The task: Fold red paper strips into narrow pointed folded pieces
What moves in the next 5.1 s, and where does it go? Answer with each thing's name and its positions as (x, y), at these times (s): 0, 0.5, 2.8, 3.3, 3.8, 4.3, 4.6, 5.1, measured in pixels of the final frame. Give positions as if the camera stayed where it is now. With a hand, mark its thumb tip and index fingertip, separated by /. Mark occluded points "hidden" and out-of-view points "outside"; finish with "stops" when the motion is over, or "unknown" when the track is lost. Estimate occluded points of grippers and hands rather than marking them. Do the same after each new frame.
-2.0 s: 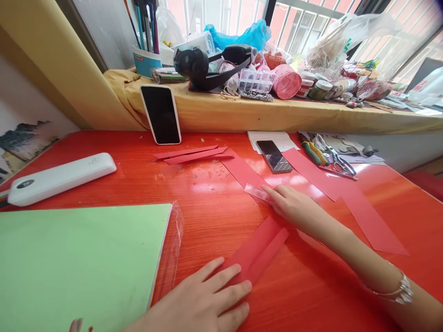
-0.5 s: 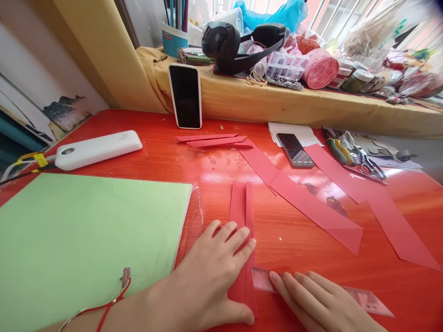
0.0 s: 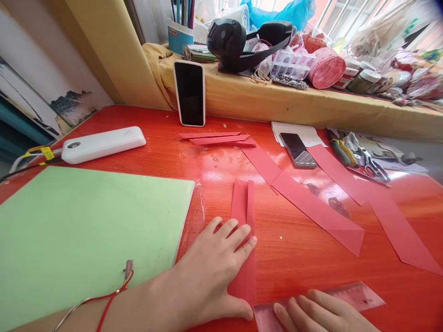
red paper strip with folded edges: (243, 247) (249, 251) hidden hidden hidden (254, 256) (266, 273) (267, 265)
clear plastic ruler: hidden hidden (318, 215) (324, 209) stops
left hand: (258, 321)/(255, 240) (255, 323)/(258, 257) unknown

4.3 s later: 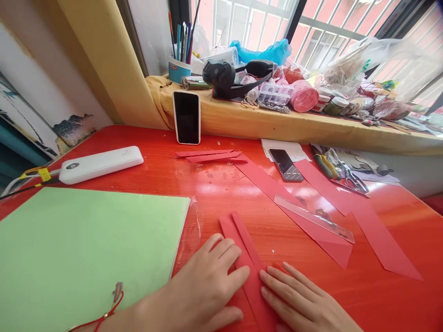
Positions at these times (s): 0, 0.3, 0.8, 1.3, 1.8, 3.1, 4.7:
red paper strip with folded edges: (249, 272) (261, 289) (261, 280) (256, 282) (249, 276) (248, 267) (258, 266)
left hand: (243, 310)/(245, 279) (243, 297)/(238, 291) (235, 285)/(234, 305) (233, 302)/(231, 296) (220, 277)/(219, 297) (215, 264)/(218, 287) (246, 312)/(256, 286)
right hand: (276, 320)/(259, 294) (302, 304)/(276, 291) (304, 309)/(284, 292) (296, 295)/(275, 287) (282, 281)/(286, 297) (275, 260)/(289, 268) (274, 259)/(286, 265)

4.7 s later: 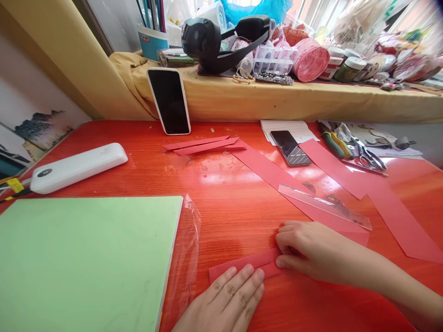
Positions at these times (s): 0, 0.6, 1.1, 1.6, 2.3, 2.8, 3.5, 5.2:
red paper strip with folded edges: (263, 264) (267, 262) (267, 263) (267, 264) (266, 263) (266, 263) (263, 265) (241, 267)
right hand: (280, 255)/(294, 262) (315, 246)/(331, 261) (313, 245)/(327, 260) (318, 272)/(286, 252) (292, 301)/(262, 277) (339, 283)/(315, 255) (314, 250)/(309, 251) (311, 196)/(295, 182)

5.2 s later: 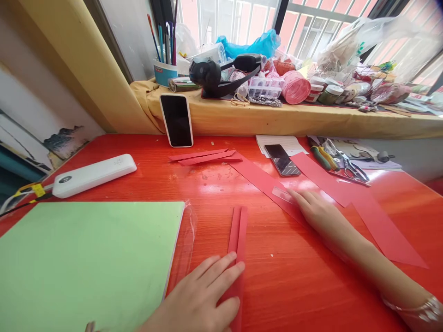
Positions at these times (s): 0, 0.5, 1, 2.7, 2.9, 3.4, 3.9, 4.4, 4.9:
red paper strip with folded edges: (236, 267) (238, 277) (237, 276) (239, 274) (238, 271) (237, 269) (236, 268) (240, 266) (254, 287)
clear plastic ruler: (308, 208) (306, 211) hidden hidden (293, 250) (286, 226) (279, 203) (310, 214) (314, 216)
left hand: (234, 321)/(236, 307) (242, 314)/(246, 260) (242, 296)/(246, 260) (244, 310)/(248, 274) (243, 308)/(247, 283) (246, 307)/(247, 281) (245, 306)/(247, 283) outside/(235, 283) (239, 328)/(234, 312)
right hand: (300, 204)/(286, 191) (294, 201)/(285, 188) (289, 228)/(296, 242) (291, 295)/(263, 283) (266, 256)/(244, 251) (258, 219)/(240, 220) (256, 190)/(242, 186) (295, 216)/(277, 202) (269, 286)/(259, 289)

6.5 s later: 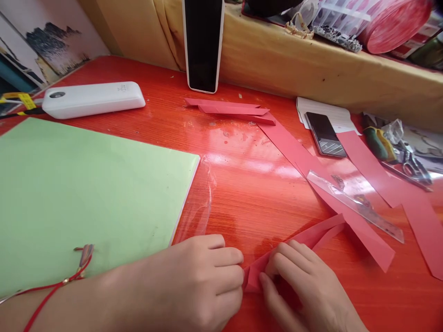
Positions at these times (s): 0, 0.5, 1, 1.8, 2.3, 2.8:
right hand: (274, 269)/(273, 292) (274, 269)/(277, 295) (272, 263)/(277, 290) (289, 285)/(286, 297) (271, 279)/(282, 295) (269, 286)/(265, 287)

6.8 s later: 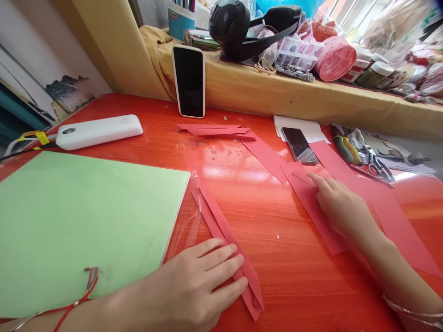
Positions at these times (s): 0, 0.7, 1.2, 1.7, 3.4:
clear plastic ruler: (336, 198) hidden hidden (294, 274) (293, 272)
left hand: (229, 296)/(248, 283) (229, 291)/(244, 278) (230, 288)/(252, 270) (231, 291)/(253, 273) (226, 301)/(245, 267)

